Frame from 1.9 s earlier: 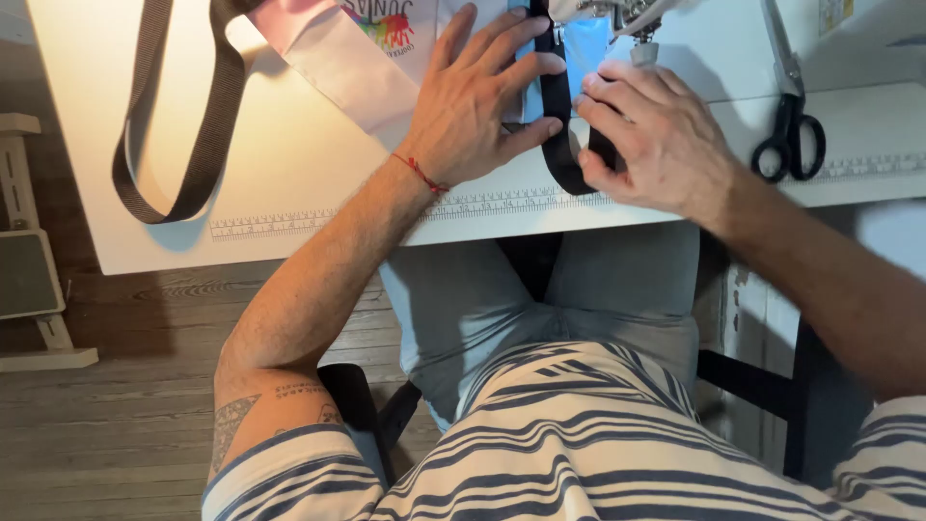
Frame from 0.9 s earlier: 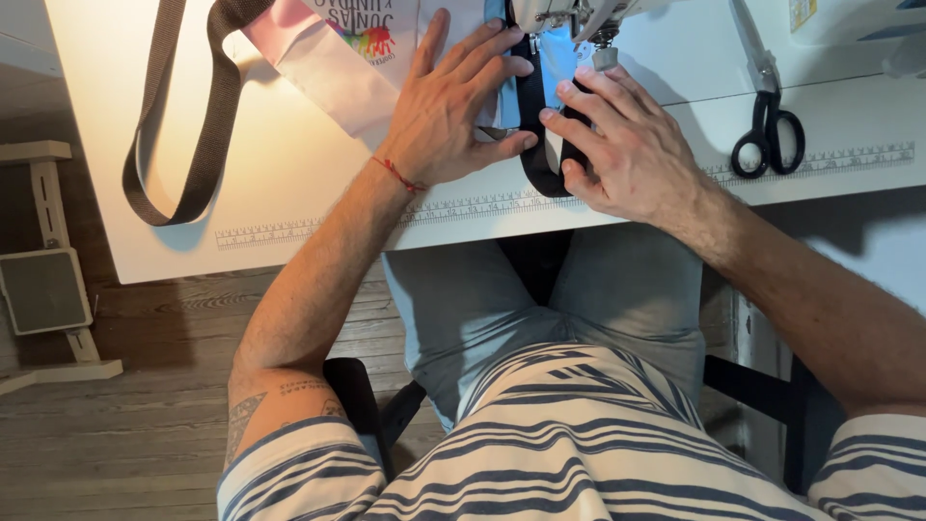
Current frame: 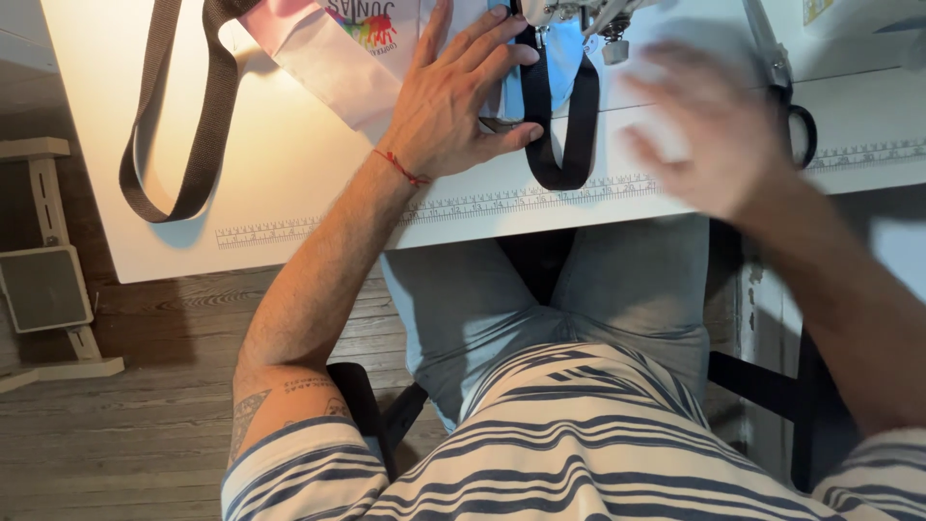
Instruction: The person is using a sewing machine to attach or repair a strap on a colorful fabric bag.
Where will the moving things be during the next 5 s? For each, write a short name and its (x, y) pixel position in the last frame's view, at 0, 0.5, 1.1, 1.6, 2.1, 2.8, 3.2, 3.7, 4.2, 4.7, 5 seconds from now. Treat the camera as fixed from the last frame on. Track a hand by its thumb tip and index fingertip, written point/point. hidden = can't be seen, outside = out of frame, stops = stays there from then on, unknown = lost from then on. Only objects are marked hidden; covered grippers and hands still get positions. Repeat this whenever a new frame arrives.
pink, white and blue fabric bag with black straps: (391, 52) (391, 50) (393, 47) (386, 53) (373, 70) (368, 75) (364, 75) (363, 76) (368, 76) stops
left hand: (536, 129)/(524, 58) (538, 131)/(527, 53) (539, 131)/(529, 56) (534, 130)/(523, 43) (523, 123)/(517, 40) (517, 109)/(496, 51) (520, 109)/(503, 44) (524, 110)/(501, 40) (524, 124)/(516, 36) (529, 112)/(506, 41) (529, 112)/(506, 42)
right hand: (630, 132)/(631, 82) (866, 126)/(884, 95) (866, 127)/(894, 101) (547, 185)/(552, 108) (537, 188)/(555, 105) (595, 169)/(607, 99) (875, 135)/(876, 118) (860, 148)/(871, 121) (863, 143)/(869, 130) (862, 163)/(869, 135) (852, 159)/(868, 133)

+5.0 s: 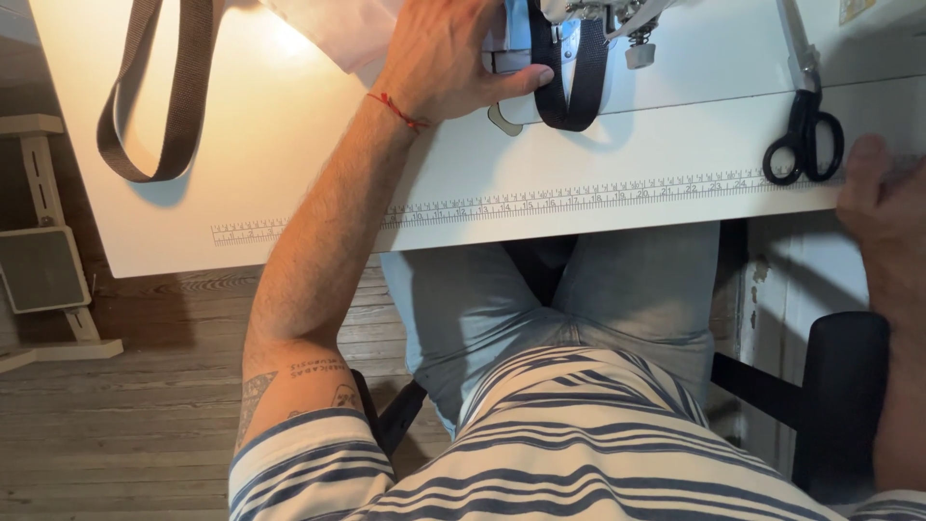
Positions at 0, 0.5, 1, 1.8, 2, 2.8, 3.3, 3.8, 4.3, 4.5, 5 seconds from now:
pink, white and blue fabric bag with black straps: (373, 26) (364, 14) (394, 17) (332, 100) (329, 95) (321, 98) (318, 104) (337, 94) (332, 107) (331, 103) (329, 95)
left hand: (536, 78)/outside (524, 69)/outside (440, 50)/(408, 16) (474, 56)/(475, 11) (459, 71)/(482, 19) unknown
right hand: (854, 147)/(871, 121) (845, 152)/(873, 119) (539, 197)/(533, 114) (495, 131)/(501, 76) (490, 146)/(498, 79) (513, 84)/(514, 42) (500, 93)/(500, 45) (512, 99)/(514, 47) (516, 79)/(522, 12) (513, 83)/(519, 10) (529, 69)/(542, 3)

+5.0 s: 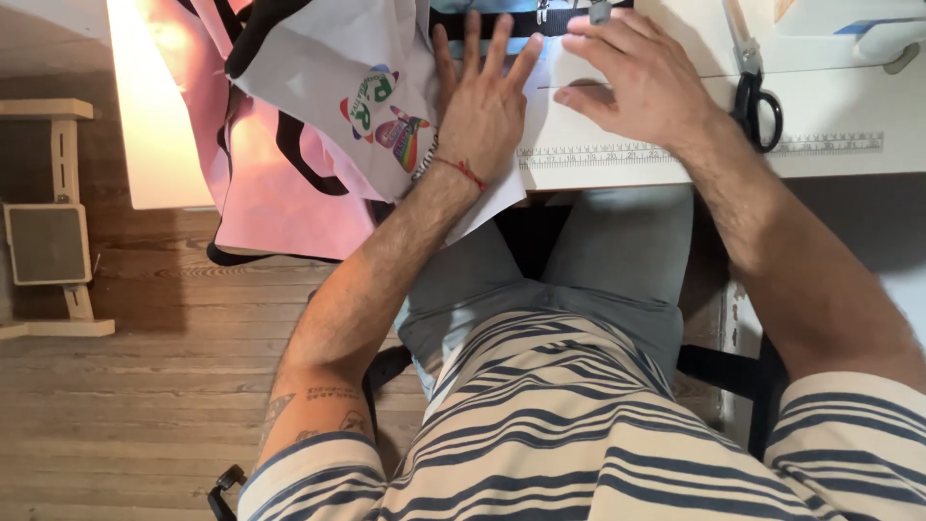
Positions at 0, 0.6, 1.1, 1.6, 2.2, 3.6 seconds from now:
left hand: (515, 94)/(535, 33) (524, 104)/(524, 44) (522, 110)/(520, 51) stops
right hand: (560, 104)/(580, 40) (796, 109)/(863, 45) (791, 120)/(853, 60) (786, 126)/(851, 58) (779, 127)/(849, 57) (808, 118)/(832, 86)

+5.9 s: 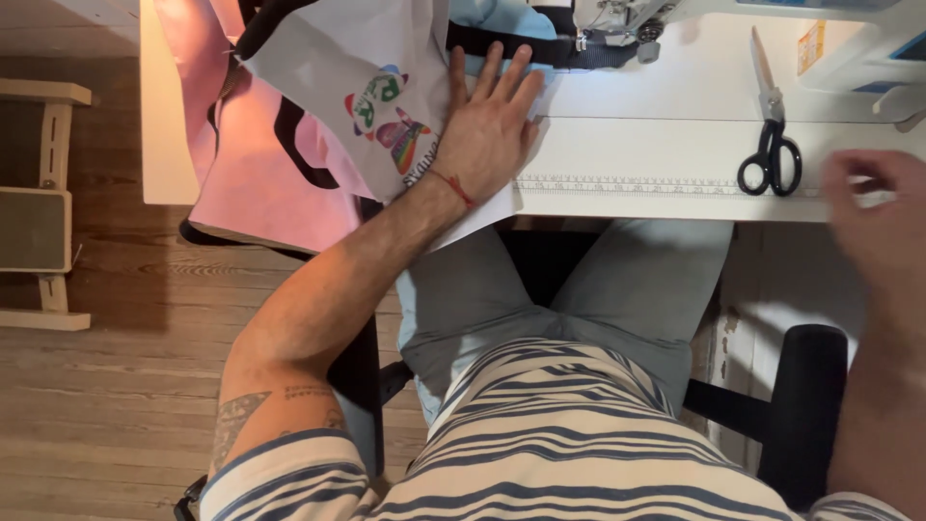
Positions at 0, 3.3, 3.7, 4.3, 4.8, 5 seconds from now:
pink, white and blue fabric bag with black straps: (350, 116) (322, 76) (269, 64) stops
thin dark sewing thread: hidden hidden hidden hidden (557, 85) (570, 62)
left hand: (531, 127)/(535, 76) (586, 128)/(572, 117) (637, 84)/(625, 72) (478, 161)/(475, 156) (562, 69)/(554, 54) (556, 56)/(550, 55)

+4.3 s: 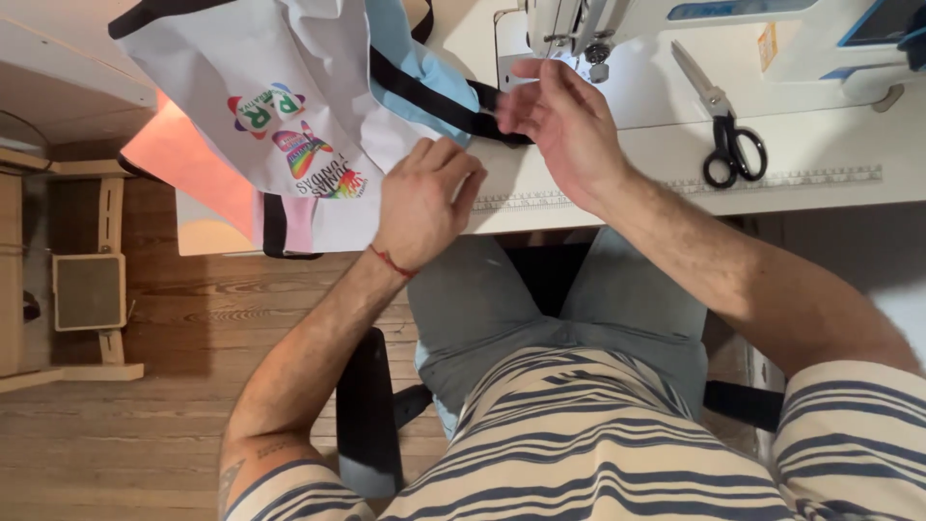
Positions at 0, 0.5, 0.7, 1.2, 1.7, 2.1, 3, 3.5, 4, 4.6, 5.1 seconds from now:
large black-handled scissors: (722, 116) (722, 116) (722, 116) (722, 116) (722, 116) (722, 116) (715, 205) (576, 280) (566, 266) (658, 235) (582, 278)
thin dark sewing thread: hidden (542, 97) (552, 75) (545, 55) (559, 94) (571, 125) (550, 195) (550, 194) (552, 193) hidden hidden
left hand: (478, 176)/(475, 172) (544, 82)/(535, 70) (536, 72)/(531, 72) (531, 60)/(525, 55) (548, 118)/(553, 93) (545, 137)/(556, 127) (525, 207)/(533, 192) (530, 210)/(540, 189) (528, 216)/(542, 191) (532, 211)/(542, 197) (532, 214)/(539, 189)
right hand: (552, 70)/(521, 72) (544, 107)/(537, 129) (557, 76)/(549, 97) (554, 53)/(549, 76) (563, 117)/(555, 140) (589, 121)/(582, 146) (695, 258)/(706, 252) (627, 306)/(591, 341) (579, 303)/(560, 330) (672, 279)/(651, 312) (600, 312)/(590, 350)

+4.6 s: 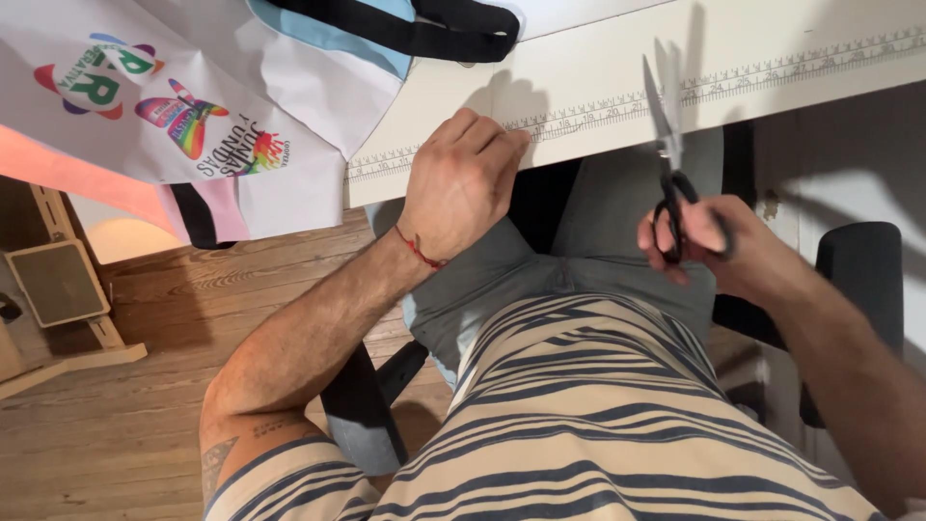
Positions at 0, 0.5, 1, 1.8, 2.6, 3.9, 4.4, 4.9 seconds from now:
large black-handled scissors: (670, 166) (579, 231) (567, 226) outside outside stops
small black thread snips: hidden hidden hidden hidden hidden hidden outside (822, 38)
thin dark sewing thread: hidden hidden hidden (575, 147) (573, 155) hidden hidden (571, 176)
left hand: (512, 156)/(522, 137) (513, 159)/(518, 126) (514, 159)/(519, 126) (536, 171)/(557, 160) (542, 190)/(554, 169) (529, 206)/(529, 189) (512, 209)/(514, 192) (540, 210)/(546, 195)
right hand: (689, 219)/(665, 257) (605, 268)/(596, 308) (583, 268)/(588, 302) (786, 77)/(838, 40) (630, 151)/(626, 117) (757, 85)/(764, 75) outside unknown

